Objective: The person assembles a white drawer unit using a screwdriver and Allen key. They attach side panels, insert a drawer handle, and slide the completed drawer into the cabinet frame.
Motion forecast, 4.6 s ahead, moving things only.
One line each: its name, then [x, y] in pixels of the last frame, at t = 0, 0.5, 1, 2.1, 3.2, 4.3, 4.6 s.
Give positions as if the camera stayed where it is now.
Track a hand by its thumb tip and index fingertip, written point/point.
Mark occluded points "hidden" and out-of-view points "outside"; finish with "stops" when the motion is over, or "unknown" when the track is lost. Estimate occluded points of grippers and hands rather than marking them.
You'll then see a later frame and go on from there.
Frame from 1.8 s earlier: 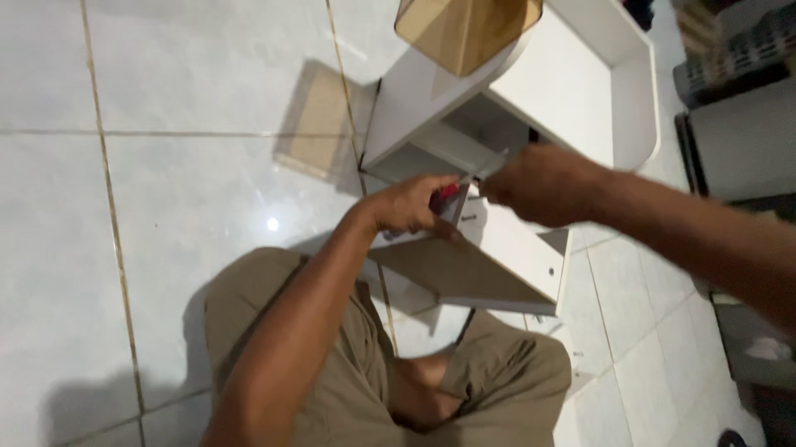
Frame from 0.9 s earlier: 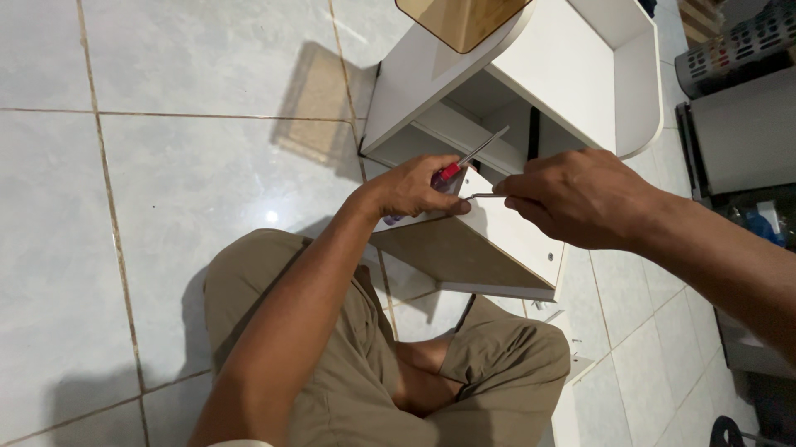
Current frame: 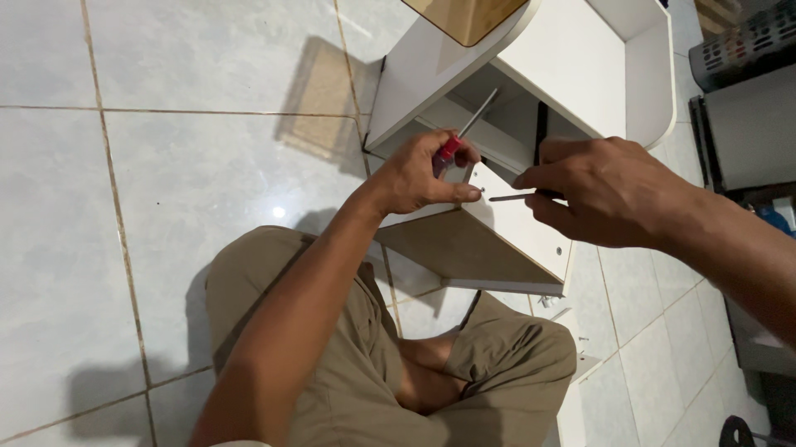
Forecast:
red and purple screwdriver: [449, 148] [464, 170] [465, 168] [464, 170] [447, 170] stops
black screwdriver: [537, 195] [528, 186] [524, 187] [522, 181] [514, 174] stops
small metal screw: [480, 190] [478, 191] [478, 192] [475, 191] [466, 192] stops
left hand: [476, 202]/[470, 164] [477, 204]/[466, 190] [480, 202]/[468, 192] [471, 203]/[469, 183] [460, 227]/[469, 158] [454, 225]/[468, 152] [450, 230]/[472, 156]
right hand: [531, 198]/[523, 185] [526, 199]/[523, 177] [521, 200]/[518, 181] [536, 188]/[528, 175] [524, 174]/[527, 160] [519, 185]/[526, 166] [519, 175]/[522, 153]

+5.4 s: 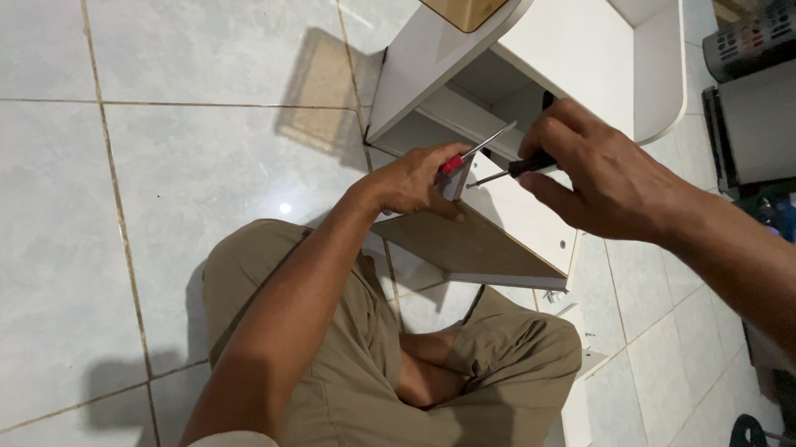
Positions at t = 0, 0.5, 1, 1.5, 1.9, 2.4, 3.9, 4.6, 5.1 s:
right hand: [522, 171]/[525, 158] [537, 170]/[545, 165] [530, 177]/[535, 160] [546, 168]/[550, 152] [533, 181]/[532, 153] [531, 174]/[540, 151] [521, 173]/[527, 162] [544, 191]/[518, 180] [539, 193]/[522, 183]

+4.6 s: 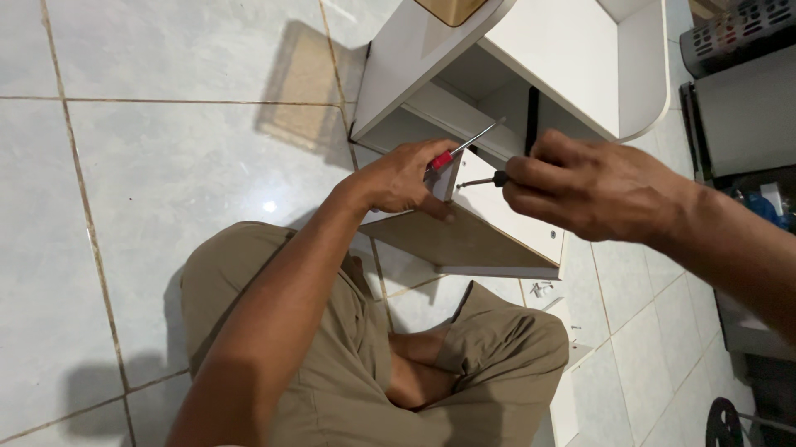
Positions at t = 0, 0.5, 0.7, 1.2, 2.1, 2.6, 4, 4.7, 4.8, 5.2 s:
right hand: [532, 189]/[505, 179] [526, 191]/[509, 182] [531, 172]/[532, 160] [528, 170]/[539, 165] [509, 188]/[523, 166] [526, 174]/[548, 173] [503, 178]/[503, 160] [502, 182]/[509, 166] [514, 178]/[529, 169] [514, 184]/[524, 171]

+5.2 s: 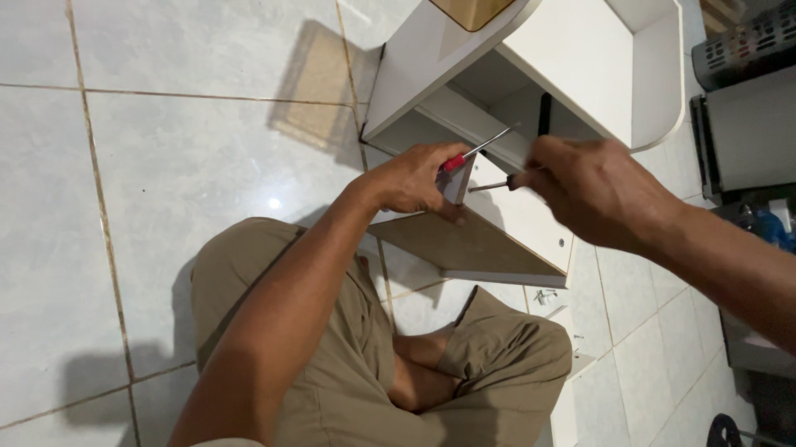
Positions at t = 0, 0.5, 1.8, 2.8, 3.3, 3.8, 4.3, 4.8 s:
white drawer: [475, 226] [478, 228] [475, 234] [459, 241] [465, 306] [434, 303] [413, 294] [410, 298]
red and purple screwdriver: [454, 163] [459, 163] [458, 171] [436, 188] [479, 390] [374, 280] [323, 300] [328, 301]
black screwdriver: [512, 183] [504, 192] [481, 195] [551, 231] [575, 336] [534, 389] [501, 387] [499, 377]
left hand: [459, 226]/[473, 162] [463, 225]/[478, 164] [463, 234]/[478, 164] [455, 252]/[449, 168] [455, 402]/[522, 368] [403, 285]/[372, 281] [373, 280]/[355, 256] [377, 284]/[354, 262]
right hand: [526, 190]/[537, 177] [522, 204]/[516, 190] [502, 199]/[487, 199] [534, 227]/[525, 234] [547, 338]/[550, 326] [519, 372]/[527, 373] [490, 370]/[504, 374] [486, 365]/[503, 364]

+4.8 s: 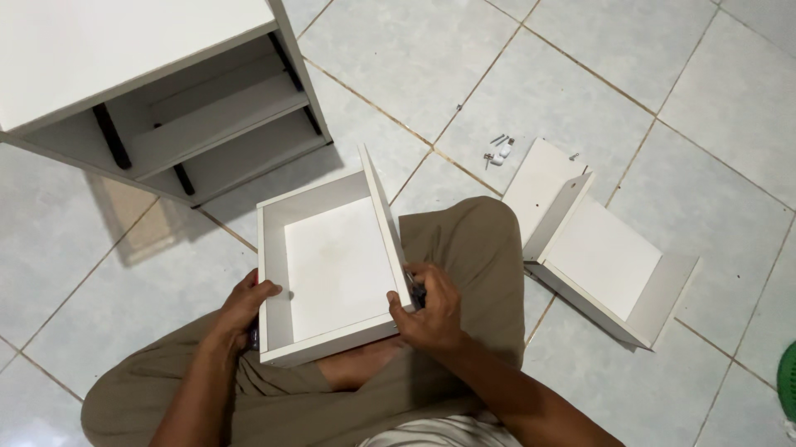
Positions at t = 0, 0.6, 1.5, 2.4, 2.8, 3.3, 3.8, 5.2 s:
red and purple screwdriver: [254, 330] [247, 337] [262, 244] [224, 256] [233, 297] [225, 286] [227, 285] [214, 275]
black screwdriver: [417, 291] [443, 282] [440, 192] [346, 245] [338, 232] [354, 228] [352, 227] [368, 217]
white drawer knob: [496, 159] [496, 159] [415, 196] [302, 253] [304, 261] [318, 246] [320, 245] [338, 231]
brass knob screw: hidden hidden hidden [292, 255] [285, 263] [289, 259] [290, 259] [327, 229]
left hand: [280, 288]/[275, 275] [274, 277]/[267, 281] [302, 246]/[305, 237] [280, 246]/[281, 266] [278, 276]/[269, 276] [282, 279]/[273, 259] [289, 278]/[262, 240] [218, 272]/[212, 273]
right hand: [392, 292]/[411, 277] [431, 272]/[433, 264] [420, 207]/[421, 193] [311, 266]/[308, 245] [316, 255]/[312, 250] [324, 263]/[322, 239] [322, 261]/[323, 239] [336, 226]/[346, 220]

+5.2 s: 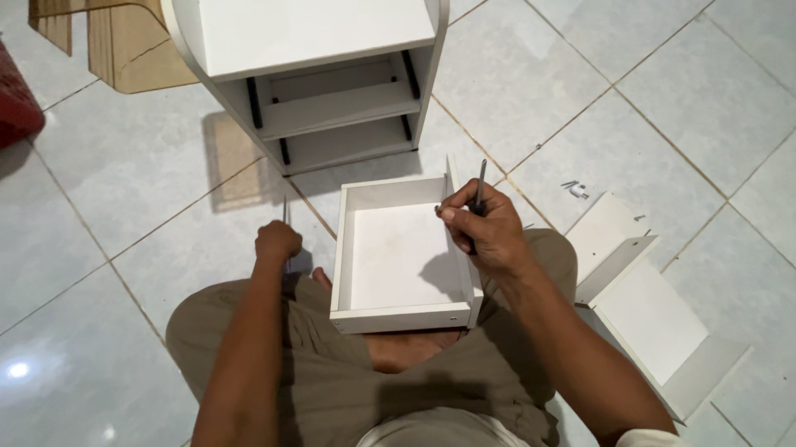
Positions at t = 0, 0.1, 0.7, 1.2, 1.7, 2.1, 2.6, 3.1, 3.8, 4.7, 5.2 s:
white drawer: [405, 255] [405, 255] [405, 255] [405, 255] [405, 255] [405, 255] [405, 255] [405, 255] [435, 236] [428, 234] [420, 232]
black screwdriver: [478, 207] [484, 203] [506, 196] [481, 212] [506, 201] [539, 227] [533, 226] [516, 223] [492, 228] stops
white drawer knob: [449, 214] [454, 208] [473, 198] [479, 205] [484, 211] [522, 220] [516, 220] [498, 226] [474, 231] stops
brass knob screw: [438, 210] [444, 204] [465, 192] [437, 225] [425, 218] [450, 229] [460, 223] [454, 233] hidden hidden hidden
left hand: [290, 234]/[282, 234] [291, 240]/[283, 239] [395, 288]/[400, 266] [442, 244]/[451, 224] [419, 220]/[419, 217] [442, 228]/[446, 232] [451, 224]/[455, 228] [448, 228]/[454, 233] stops
right hand: [447, 209]/[457, 206] [453, 203]/[463, 201] [472, 194]/[478, 190] [448, 220]/[453, 221] [489, 214]/[477, 201] [524, 220]/[517, 212] [517, 219]/[511, 211] [495, 230]/[493, 222] [477, 235]/[472, 228] stops

